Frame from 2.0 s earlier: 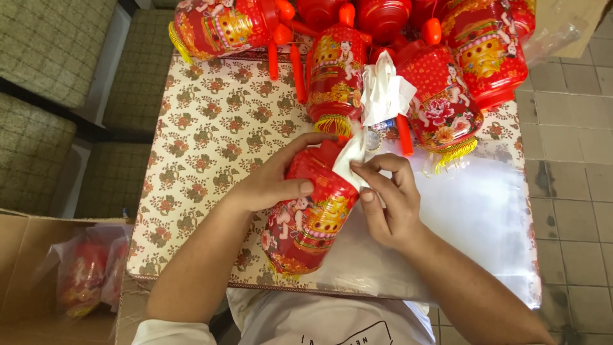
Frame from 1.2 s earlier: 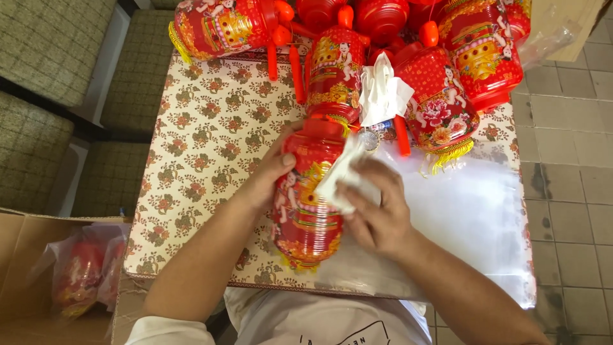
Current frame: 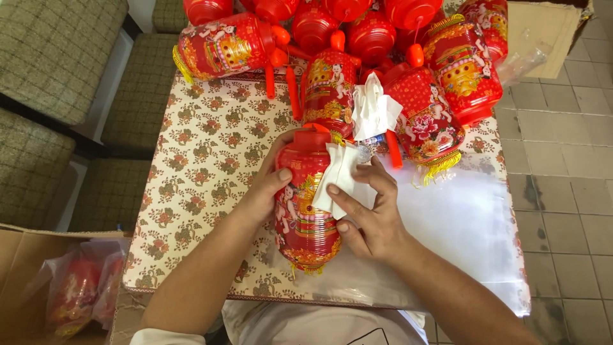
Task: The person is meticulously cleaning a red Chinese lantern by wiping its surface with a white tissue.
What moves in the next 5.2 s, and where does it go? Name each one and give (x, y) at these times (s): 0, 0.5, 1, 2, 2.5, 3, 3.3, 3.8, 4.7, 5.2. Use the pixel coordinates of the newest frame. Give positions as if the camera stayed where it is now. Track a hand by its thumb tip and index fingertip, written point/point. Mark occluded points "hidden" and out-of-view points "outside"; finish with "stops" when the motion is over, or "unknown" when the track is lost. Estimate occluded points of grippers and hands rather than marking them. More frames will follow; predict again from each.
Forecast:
red decorated plastic lantern: (308, 199) (310, 201) (305, 200) (304, 199) (304, 211) (298, 200) (301, 198) (306, 205) (302, 196) (306, 205)
folded white tissue: (344, 179) (355, 168) (346, 176) (330, 186) (339, 182) (340, 191) (327, 200) (337, 190) (331, 200) (327, 196)
left hand: (287, 168)/(307, 126) (307, 181)/(314, 134) (279, 169)/(318, 127) (285, 179)/(318, 137) (308, 199)/(328, 151) (254, 175)/(320, 131) (275, 156)/(308, 125) (279, 161)/(317, 136) (266, 131)/(294, 117) (298, 161)/(319, 136)
right hand: (343, 222)/(332, 188) (354, 192)/(348, 179) (347, 194)/(343, 179) (340, 217)/(332, 184) (347, 214)/(339, 177) (343, 219)/(335, 178) (335, 238)/(325, 193) (346, 214)/(332, 179) (317, 270)/(331, 192) (335, 247)/(325, 193)

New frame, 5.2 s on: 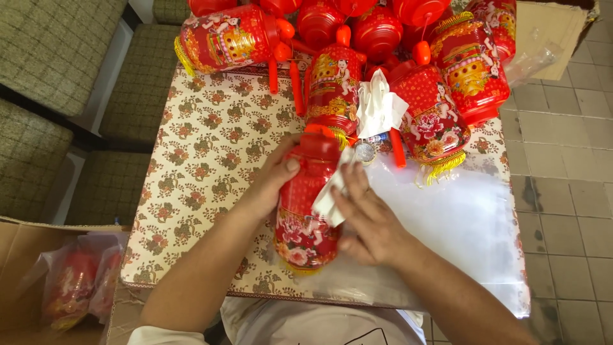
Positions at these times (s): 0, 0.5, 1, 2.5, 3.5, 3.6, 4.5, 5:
folded white tissue: (331, 194) (331, 193) (330, 202) (305, 220) (318, 213) (321, 204) (317, 208) (320, 204)
left hand: (303, 158)/(323, 133) (293, 150)/(320, 131) (285, 152)/(315, 126) (291, 157)/(311, 143) (294, 161)/(319, 147) (288, 156)/(315, 143) (272, 141)/(308, 138) (270, 149)/(301, 138)
right hand: (338, 246)/(329, 191) (341, 223)/(325, 192) (338, 228)/(323, 198) (310, 244)/(297, 238) (331, 236)/(309, 227) (338, 229)/(317, 207) (305, 270)/(320, 206) (307, 266)/(322, 199)

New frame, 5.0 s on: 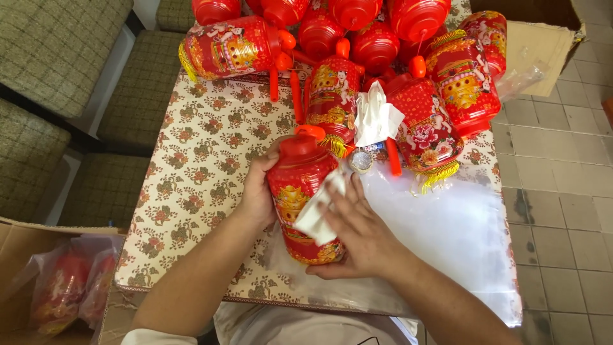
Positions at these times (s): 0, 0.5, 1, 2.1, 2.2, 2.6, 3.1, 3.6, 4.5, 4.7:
red decorated plastic lantern: (307, 199) (313, 201) (308, 213) (306, 205) (297, 196) (300, 180) (322, 189) (314, 172) (302, 163) (317, 168)
folded white tissue: (320, 210) (327, 201) (328, 210) (338, 201) (330, 207) (342, 187) (361, 171) (357, 169) (343, 175) (362, 178)
left hand: (273, 155)/(303, 145) (284, 165)/(316, 142) (288, 164)/(319, 143) (284, 140)/(310, 123) (270, 134)/(302, 115) (239, 175)/(262, 127) (276, 180)/(283, 115) (300, 182)/(293, 126) (263, 143)/(270, 117) (267, 168)/(285, 119)
right hand: (305, 272)/(322, 205) (308, 274)/(338, 188) (333, 284)/(330, 205) (338, 253)/(342, 180) (329, 265)/(334, 186) (307, 245)/(343, 166) (366, 256)/(350, 164) (328, 226)/(359, 160) (317, 221)/(337, 178) (327, 221)/(360, 169)

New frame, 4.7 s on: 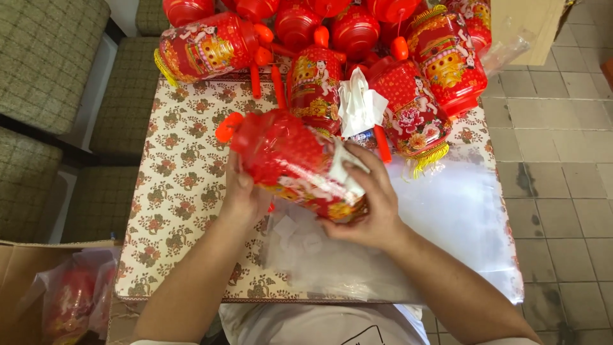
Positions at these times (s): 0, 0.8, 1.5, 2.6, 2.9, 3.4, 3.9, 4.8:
red decorated plastic lantern: (299, 165) (284, 164) (268, 160) (271, 168) (272, 170) (269, 165) (278, 162) (281, 165)
folded white tissue: (346, 171) (311, 195) (312, 195) (331, 202) (333, 208) (341, 195) (304, 220) (308, 223)
left hand: (244, 171)/(262, 118) (257, 159)/(276, 127) (208, 145)/(258, 121) (215, 149)/(258, 125) (209, 145)/(255, 125) (198, 141)/(251, 119) (244, 149)/(262, 127) (246, 151)/(265, 123)
right hand: (316, 217)/(342, 163) (311, 249)/(299, 211) (309, 240)/(299, 210) (338, 203)/(338, 191) (338, 209)/(338, 202) (339, 198)/(344, 192) (308, 226)/(307, 231) (321, 224)/(321, 225)

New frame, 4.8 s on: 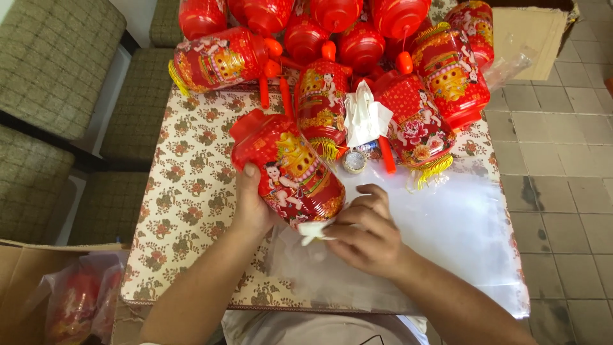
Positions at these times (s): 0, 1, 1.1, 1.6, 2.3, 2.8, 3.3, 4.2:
red decorated plastic lantern: (287, 172) (315, 220) (313, 218) (310, 230) (303, 217) (312, 213) (308, 226) (302, 208)
folded white tissue: (313, 230) (345, 203) (333, 216) (342, 216) (326, 235) (347, 210) (357, 193) (314, 246)
left hand: (255, 158)/(273, 132) (303, 197)/(330, 164) (306, 198)/(334, 166) (300, 204)/(338, 182) (280, 177)/(330, 157) (285, 184)/(311, 150) (306, 206)/(331, 157) (272, 159)/(297, 140)
right hand: (326, 231)/(326, 232) (349, 209)/(351, 199) (340, 223)/(342, 211) (348, 221)/(351, 213) (330, 239)/(333, 232) (351, 213)/(358, 206) (363, 202)/(364, 199) (320, 250)/(319, 248)

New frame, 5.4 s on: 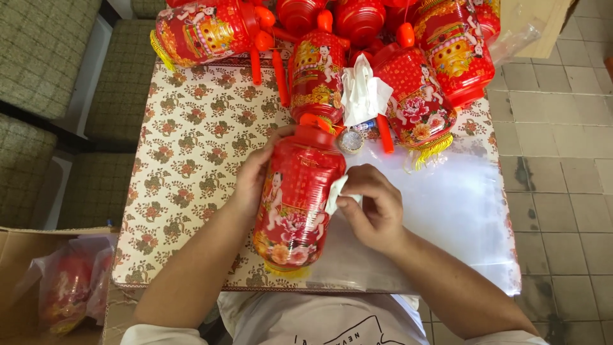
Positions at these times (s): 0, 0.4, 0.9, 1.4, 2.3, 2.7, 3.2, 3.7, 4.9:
red decorated plastic lantern: (299, 200) (306, 207) (299, 186) (301, 197) (301, 215) (296, 207) (295, 211) (295, 193) (293, 196)
folded white tissue: (336, 195) (350, 176) (301, 240) (325, 206) (342, 171) (336, 159) (328, 168) (306, 215) (315, 207)
left hand: (271, 142)/(303, 126) (313, 211)/(327, 135) (287, 168)/(298, 110) (282, 167)/(304, 119) (307, 189)/(332, 141) (294, 169)/(319, 131) (300, 177)/(319, 137) (286, 153)/(298, 121) (270, 159)/(299, 119)
right hand: (340, 193)/(340, 188) (361, 177)/(358, 172) (308, 242)/(304, 245) (340, 210)/(333, 207) (358, 168)/(346, 164) (347, 175)/(338, 156) (337, 178)/(334, 168) (318, 235)/(306, 221) (335, 218)/(311, 207)

